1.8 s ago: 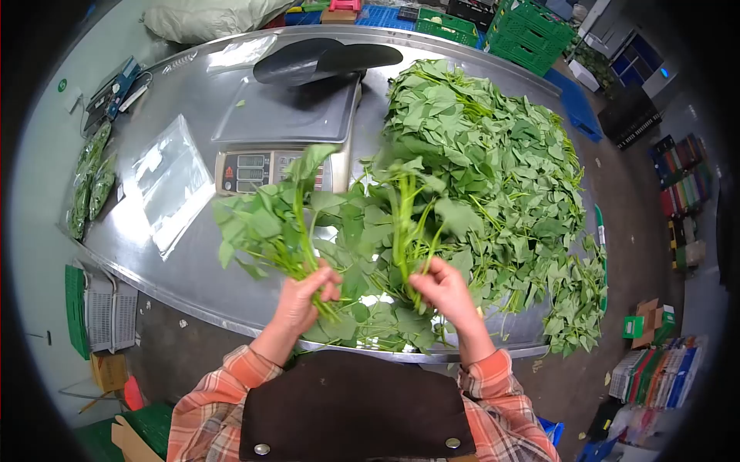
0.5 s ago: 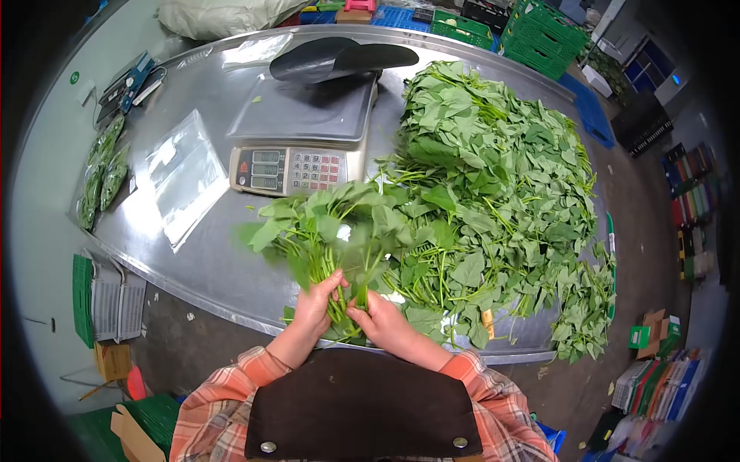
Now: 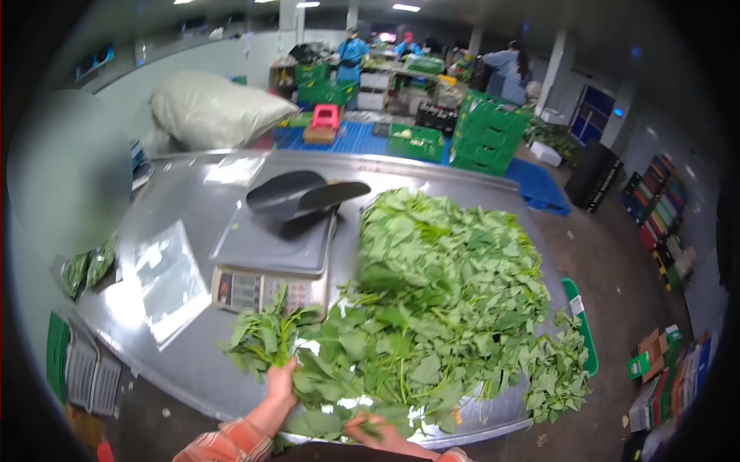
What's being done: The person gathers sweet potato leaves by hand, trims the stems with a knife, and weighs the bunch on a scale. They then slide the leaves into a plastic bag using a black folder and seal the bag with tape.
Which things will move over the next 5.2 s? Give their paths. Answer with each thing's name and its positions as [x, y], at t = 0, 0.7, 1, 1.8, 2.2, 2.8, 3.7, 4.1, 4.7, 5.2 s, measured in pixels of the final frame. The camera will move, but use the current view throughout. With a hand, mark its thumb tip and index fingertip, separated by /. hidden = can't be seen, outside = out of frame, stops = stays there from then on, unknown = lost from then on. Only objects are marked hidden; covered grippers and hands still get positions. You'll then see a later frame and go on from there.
large bunch of sweet potato leaves: [268, 338] [293, 383] [257, 356] [295, 356] [288, 357] [277, 344] [284, 355] [276, 352] [283, 358] [275, 352]
left hand: [292, 359]/[294, 356] [301, 409]/[319, 420] [277, 381]/[287, 381] [329, 388]/[326, 381] [318, 384]/[316, 378] [296, 370]/[304, 366] [312, 383]/[315, 383] [299, 377]/[308, 373] [308, 378]/[316, 375] [295, 372]/[299, 369]
right hand: [359, 431]/[354, 420] [414, 360]/[407, 370] [397, 374]/[392, 383] [341, 388]/[330, 392] [354, 380]/[353, 379] [400, 345]/[405, 342] [330, 398]/[329, 393] [338, 381]/[326, 378] [316, 387]/[318, 380] [417, 364]/[419, 360]

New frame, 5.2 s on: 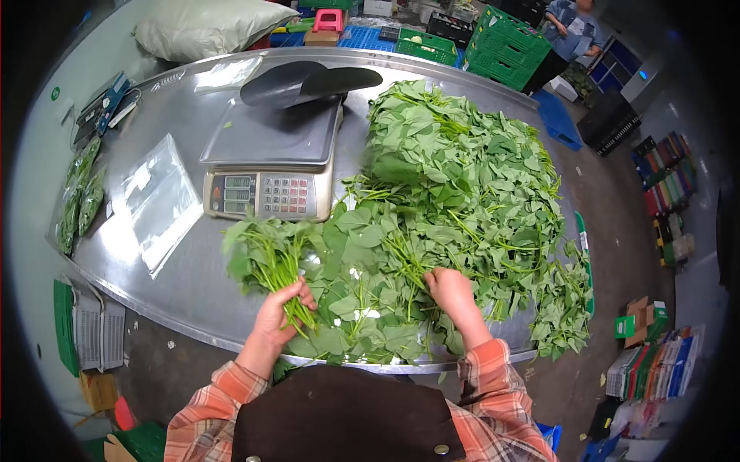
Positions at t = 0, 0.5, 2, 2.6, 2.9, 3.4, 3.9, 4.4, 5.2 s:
large bunch of sweet potato leaves: [272, 260] [284, 250] [258, 265] [286, 267] [251, 262] [231, 257] [234, 237] [236, 235] [176, 224]
left hand: [295, 283]/[300, 279] [336, 282]/[337, 275] [300, 294]/[302, 289] [323, 302]/[324, 293] [284, 285]/[292, 281] [258, 281]/[263, 276] [267, 293]/[270, 297] [282, 290]/[288, 276] [226, 256]/[224, 244]
right hand: [432, 273]/[435, 269] [359, 311]/[363, 306] [354, 302]/[355, 303] [328, 307]/[334, 304] [331, 326]/[330, 320] [350, 315]/[334, 316] [311, 278]/[300, 280] [297, 271]/[296, 271] [326, 262]/[323, 230]

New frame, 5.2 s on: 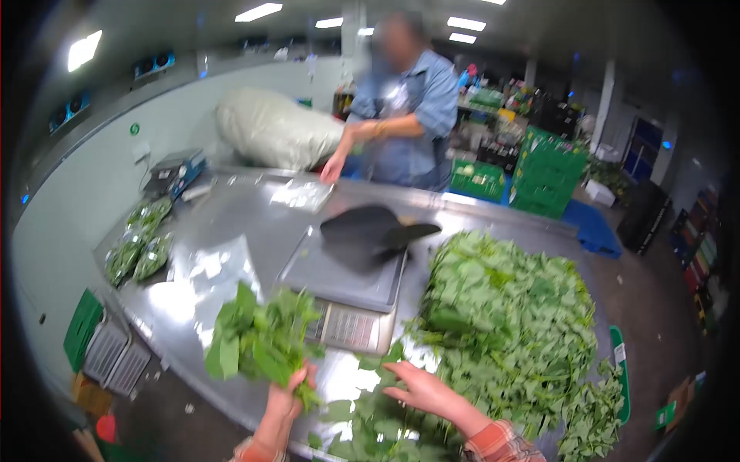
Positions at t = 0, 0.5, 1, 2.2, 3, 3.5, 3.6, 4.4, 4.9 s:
large bunch of sweet potato leaves: [266, 338] [250, 342] [310, 179] [351, 230] stops
black plastic folder: [372, 232] [364, 228] [345, 257] stops
small bunch of sweet potato leaves: hidden hidden hidden hidden hidden [401, 406] [411, 405] [332, 375] [362, 403]
left hand: [304, 373]/[301, 362] [291, 374]/[289, 368] [325, 223]/[315, 215] [367, 429]/[368, 409] [369, 416]/[370, 405] [381, 422]/[385, 420] [379, 419]/[384, 418] [344, 386]/[346, 388] [352, 400]/[353, 402]
right hand: [388, 392]/[388, 367] [384, 244]/[381, 235] [358, 360]/[353, 352] [449, 433]/[458, 432] [497, 410]/[492, 401] [407, 428]/[412, 425] [416, 427]/[412, 426] [423, 426]/[422, 425] [393, 448]/[396, 439]

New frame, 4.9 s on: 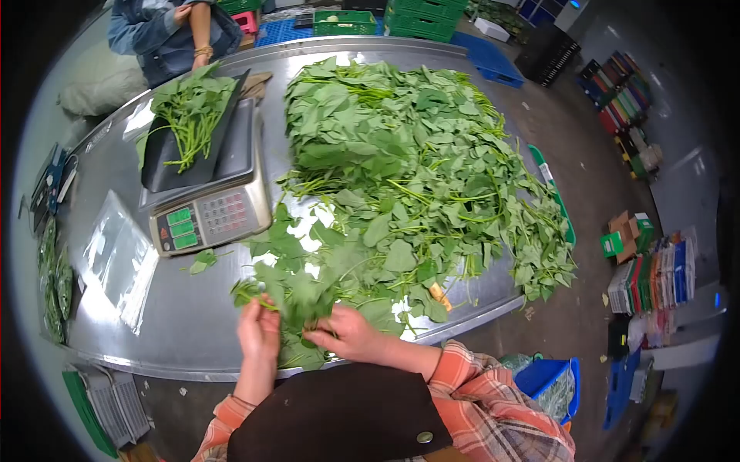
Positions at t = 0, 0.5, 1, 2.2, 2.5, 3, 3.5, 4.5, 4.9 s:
knife with wooden handle: [435, 290] [435, 290] [435, 290] [342, 315] [494, 282] [556, 231] [409, 291] stops
small bunch of sweet potato leaves: [264, 296] [250, 269] [274, 290] [247, 265] [263, 254] [280, 236] [283, 242] [254, 254] [220, 258]
heap of loose leaf scraps: [364, 277] [364, 277] [364, 277] [340, 278] [463, 250] [544, 213] stops
left hand: [252, 298]/[255, 299] [247, 288]/[256, 288] [266, 308]/[276, 328] [225, 275]/[241, 282] [237, 265]/[251, 269] [259, 250]/[275, 249] [272, 257]/[290, 256] [279, 288]/[290, 285] [243, 271]/[258, 272]
right hand: [311, 342]/[310, 329] [454, 242]/[463, 236] [434, 205]/[439, 195] [346, 320]/[354, 316] [492, 282]/[497, 281] [559, 230]/[553, 243] [461, 192]/[460, 182] [310, 293]/[307, 290] [287, 353]/[282, 348]

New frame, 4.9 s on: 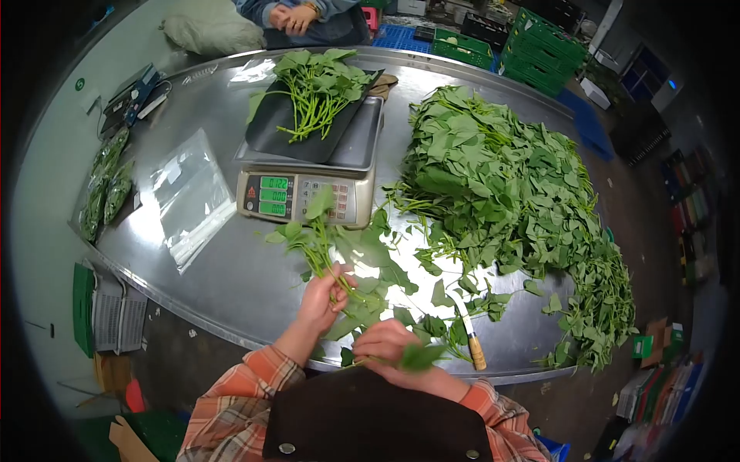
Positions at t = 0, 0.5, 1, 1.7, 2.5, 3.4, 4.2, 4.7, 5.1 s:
small bunch of sweet potato leaves: [314, 243] [332, 249] [361, 234] [270, 42] hidden hidden hidden hidden hidden
thick bunch of long-stemmed sweet potato leaves: hidden hidden hidden hidden [465, 129] [409, 250] [486, 233] [343, 319] [378, 340]
left hand: [335, 264]/[348, 269] [349, 270]/[364, 276] [342, 271]/[359, 284] [302, 95]/[306, 90] [356, 144]/[359, 136] [429, 291]/[466, 261] [333, 348]/[339, 334] [324, 331]/[330, 325] [388, 348]/[395, 316]
right hand: [360, 357]/[358, 352] [368, 347]/[363, 340] [379, 300]/[383, 274] [392, 274]/[388, 269] [496, 150]/[491, 132] [446, 276]/[434, 270] [453, 300]/[446, 286] [375, 359]/[373, 333] [407, 346]/[400, 316]

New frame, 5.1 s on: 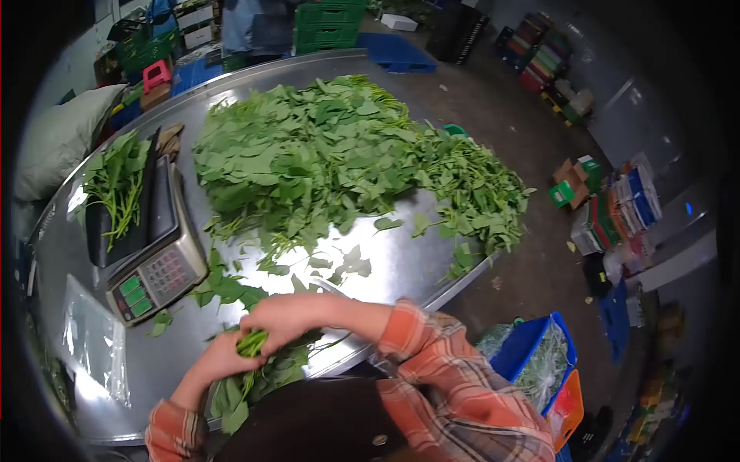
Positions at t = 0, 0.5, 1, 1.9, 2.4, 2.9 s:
knife with wooden handle: [333, 289] [333, 289] [333, 289] [333, 289] [315, 303] [326, 285]
thick bunch of long-stemmed sweet potato leaves: [252, 364] [262, 366] [257, 354] [259, 357] [189, 327] [160, 313]
left hand: [268, 365]/[259, 334] [271, 365]/[278, 344] [257, 337]/[258, 331] [271, 347]/[270, 338] [222, 325]/[221, 321] [195, 319]/[194, 305]
right hand: [270, 355]/[252, 333] [258, 291]/[257, 287] [268, 330]/[260, 314] [294, 318]/[296, 309] [323, 312]/[322, 301] [336, 292]/[334, 283]

